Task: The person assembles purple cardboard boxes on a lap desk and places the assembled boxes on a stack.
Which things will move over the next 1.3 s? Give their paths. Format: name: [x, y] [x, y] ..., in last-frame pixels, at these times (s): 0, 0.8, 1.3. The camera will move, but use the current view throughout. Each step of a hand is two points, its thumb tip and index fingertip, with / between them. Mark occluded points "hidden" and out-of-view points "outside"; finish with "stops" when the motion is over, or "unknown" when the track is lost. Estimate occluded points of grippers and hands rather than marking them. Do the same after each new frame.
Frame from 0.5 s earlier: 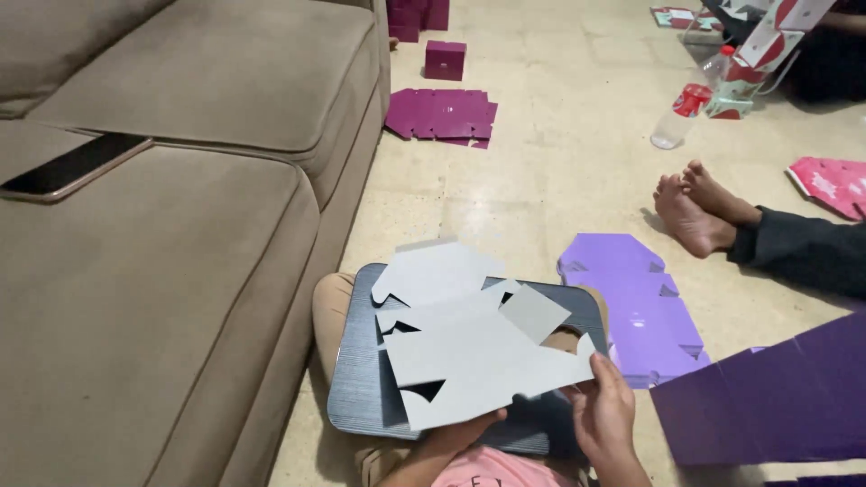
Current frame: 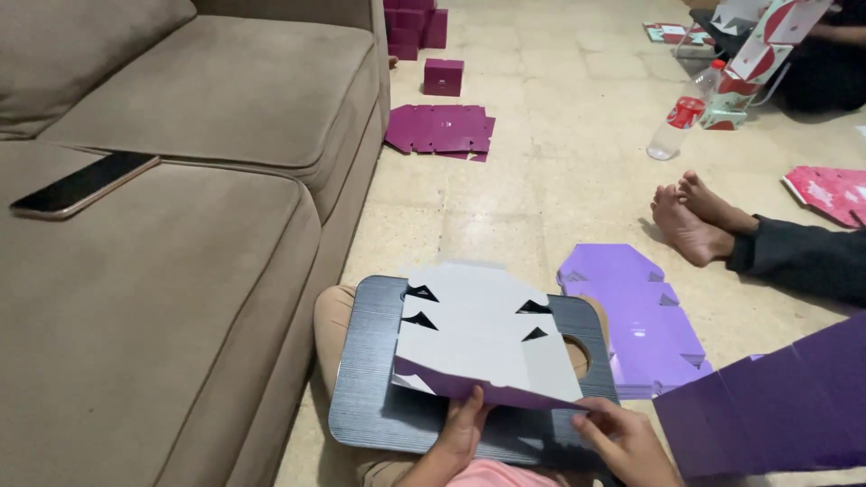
flat purple and white cardboard box blank: [482, 338] [501, 339] [506, 343]
left hand: [483, 387]/[495, 382] [470, 371]/[508, 385] [491, 380]/[505, 431]
right hand: [578, 418]/[573, 409] [563, 408]/[580, 405] [495, 413]/[497, 438]

